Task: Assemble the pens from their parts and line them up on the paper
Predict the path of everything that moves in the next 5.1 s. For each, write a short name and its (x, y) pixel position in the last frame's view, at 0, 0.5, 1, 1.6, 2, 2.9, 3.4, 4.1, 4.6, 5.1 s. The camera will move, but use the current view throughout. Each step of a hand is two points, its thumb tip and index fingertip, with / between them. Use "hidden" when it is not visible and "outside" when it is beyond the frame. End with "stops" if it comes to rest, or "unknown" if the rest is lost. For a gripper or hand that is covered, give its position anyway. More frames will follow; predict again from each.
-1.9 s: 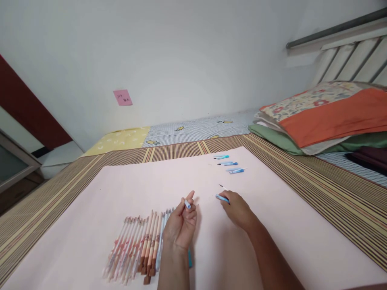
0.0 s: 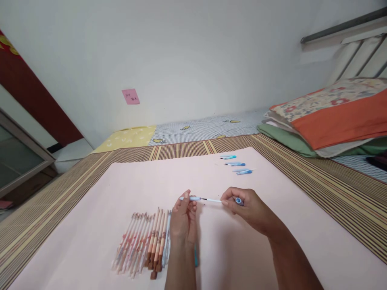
blue pen barrel with decorative top: (239, 201) (235, 204) (217, 204) (235, 193) (227, 194) (221, 188) (220, 190) (212, 200) (207, 200) (203, 193)
light blue pen grip section: (190, 198) (193, 199) (195, 198) (200, 198) (188, 198) (200, 205) (199, 199) (186, 203) (182, 201) (182, 208)
white pen refill: (213, 201) (211, 201) (204, 198) (208, 195) (193, 196) (208, 230) (204, 228) (198, 225) (195, 224) (191, 220)
left hand: (188, 195)/(189, 191) (193, 192)/(193, 191) (203, 193)/(203, 191) (194, 197)/(196, 195) (184, 198)/(186, 197) (210, 197)/(205, 208) (210, 196)/(209, 196) (195, 195)/(193, 200) (196, 193)/(194, 196) (178, 192)/(187, 192)
right hand: (224, 201)/(224, 207) (221, 201)/(223, 208) (208, 197)/(205, 198) (221, 191)/(223, 197) (221, 193)/(222, 199) (212, 191)/(209, 188) (211, 195)/(208, 192) (207, 193)/(206, 201) (202, 199)/(198, 203) (203, 193)/(198, 197)

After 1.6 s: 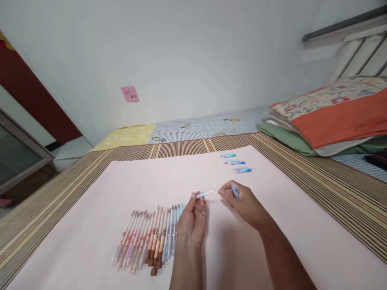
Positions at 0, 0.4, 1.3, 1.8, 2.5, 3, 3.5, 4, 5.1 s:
blue pen barrel with decorative top: (235, 191) (226, 192) (221, 186) (220, 188) (212, 198) (207, 198) (202, 191) (199, 206) (200, 197)
light blue pen grip section: (200, 196) (188, 196) (200, 203) (199, 197) (186, 201) (182, 199) (182, 206) (168, 203) (178, 196)
white pen refill: (207, 193) (192, 194) (208, 228) (204, 225) (198, 222) (195, 222) (191, 218) (178, 205) hidden
left hand: (194, 195)/(196, 193) (183, 196)/(186, 195) (210, 195)/(205, 206) (210, 194)/(209, 194) (195, 193)/(193, 198) (196, 191)/(194, 194) (178, 190)/(187, 190) (160, 197)/(165, 188) (186, 190)/(184, 198)
right hand: (221, 189)/(223, 195) (221, 191)/(222, 197) (212, 189)/(209, 186) (211, 193)/(208, 190) (207, 191)/(206, 199) (202, 197)/(198, 201) (203, 191)/(197, 195) (195, 206)/(192, 212) (201, 198)/(196, 198)

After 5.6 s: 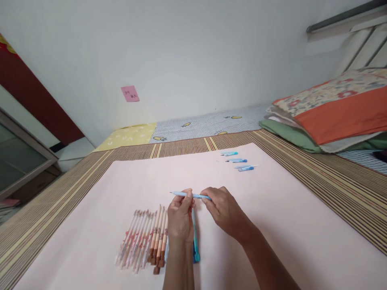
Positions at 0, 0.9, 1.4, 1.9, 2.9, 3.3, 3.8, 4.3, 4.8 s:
blue pen barrel with decorative top: (201, 197) (203, 201) (205, 200) (202, 203) (230, 184) (230, 181) (221, 180) (219, 181) (213, 182)
light blue pen grip section: (181, 194) (185, 195) (188, 196) (189, 198) (214, 207) (214, 209) (211, 199) (211, 205) (206, 205)
left hand: (194, 192)/(191, 191) (184, 188)/(191, 191) (192, 192)/(189, 194) (188, 189)/(192, 187) (211, 199)/(224, 208) (214, 200)/(223, 210) (214, 197)/(213, 201) (211, 201)/(219, 209) (209, 202)/(206, 209)
right hand: (204, 198)/(201, 202) (202, 201)/(205, 207) (207, 199)/(209, 204) (205, 199)/(210, 210) (226, 186)/(223, 185) (224, 189)/(220, 188) (210, 191)/(214, 194) (211, 191)/(215, 195) (203, 190)/(212, 198)

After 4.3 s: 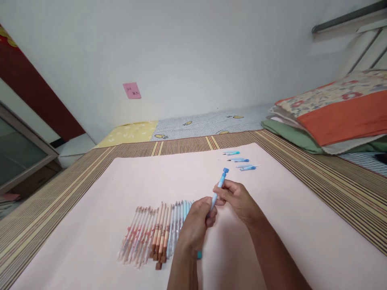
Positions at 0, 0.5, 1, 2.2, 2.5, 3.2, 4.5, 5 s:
blue pen barrel with decorative top: (222, 179) (215, 180) (223, 177) (220, 174) (212, 174) (222, 152) stops
light blue pen grip section: (213, 202) (208, 202) (216, 207) (220, 198) (216, 201) (213, 198) (188, 200) (185, 198)
white pen refill: hidden hidden hidden hidden hidden (215, 178) (188, 183) (183, 182)
left hand: (214, 198)/(221, 207) (211, 200)/(209, 206) (216, 197)/(224, 207) (226, 201)/(228, 208) (222, 200)/(217, 209) (220, 196)/(219, 202) (186, 193)/(191, 185) (183, 194)/(187, 186)
right hand: (214, 188)/(217, 193) (206, 188)/(215, 196) (216, 186)/(220, 194) (216, 182)/(221, 192) (210, 183)/(218, 193) (207, 185)/(219, 194) unknown

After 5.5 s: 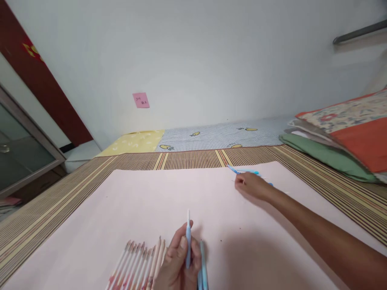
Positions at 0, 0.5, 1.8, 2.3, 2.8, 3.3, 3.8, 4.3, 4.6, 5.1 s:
blue pen barrel with decorative top: (233, 170) (229, 167) (250, 207) (233, 243) (233, 244) (224, 249) (227, 250) (218, 245) (224, 245) (229, 246)
light blue pen grip section: (188, 242) (185, 241) (192, 235) (192, 241) (187, 240) (195, 249) (196, 249) (194, 249) (196, 249) (197, 248)
white pen refill: (188, 217) (185, 218) (190, 219) (188, 220) (184, 219) (202, 226) (205, 228) (199, 226) (200, 225) (195, 226)
left hand: (187, 239)/(188, 226) (184, 236)/(188, 229) (195, 235)/(204, 243) (207, 240)/(210, 250) (205, 238)/(205, 237) (214, 244)/(214, 244) (214, 245)/(214, 241) (213, 246)/(209, 241) (212, 245)/(209, 246) (214, 240)/(217, 249)
right hand: (236, 186)/(237, 187) (228, 170)/(229, 166) (237, 214)/(238, 214) (211, 245)/(209, 246) (227, 245)/(217, 244) (225, 255)/(209, 250) (225, 253)/(225, 260) (224, 251)/(224, 248) (222, 251)/(220, 249) (223, 247)/(225, 250)

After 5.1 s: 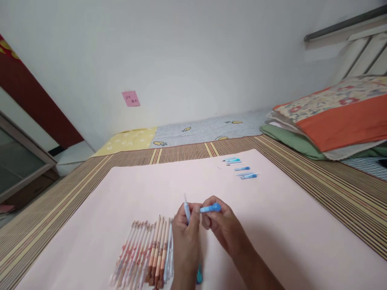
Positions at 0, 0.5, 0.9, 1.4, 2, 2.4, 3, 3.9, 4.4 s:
blue pen barrel with decorative top: (210, 209) (211, 205) (230, 192) (230, 190) (222, 192) (219, 193) (208, 193) (205, 196) (206, 192)
light blue pen grip section: (187, 212) (197, 213) (200, 206) (204, 213) (212, 213) (210, 214) (206, 219) (204, 219) (203, 212)
white pen refill: (186, 198) (201, 197) (205, 197) (213, 204) hidden hidden hidden hidden hidden
left hand: (199, 204)/(202, 211) (210, 208)/(206, 200) (198, 204)/(206, 208) (206, 210)/(212, 211) (209, 214)/(218, 218) (213, 215)/(215, 219) (209, 213)/(208, 217) (200, 208)/(207, 221) (204, 210)/(207, 216)
right hand: (205, 208)/(207, 211) (207, 200)/(203, 206) (224, 191)/(220, 189) (221, 194)/(216, 196) (218, 199)/(212, 201) (213, 203)/(210, 206) (200, 207)/(212, 211) (203, 208)/(205, 213) (201, 206)/(208, 211)

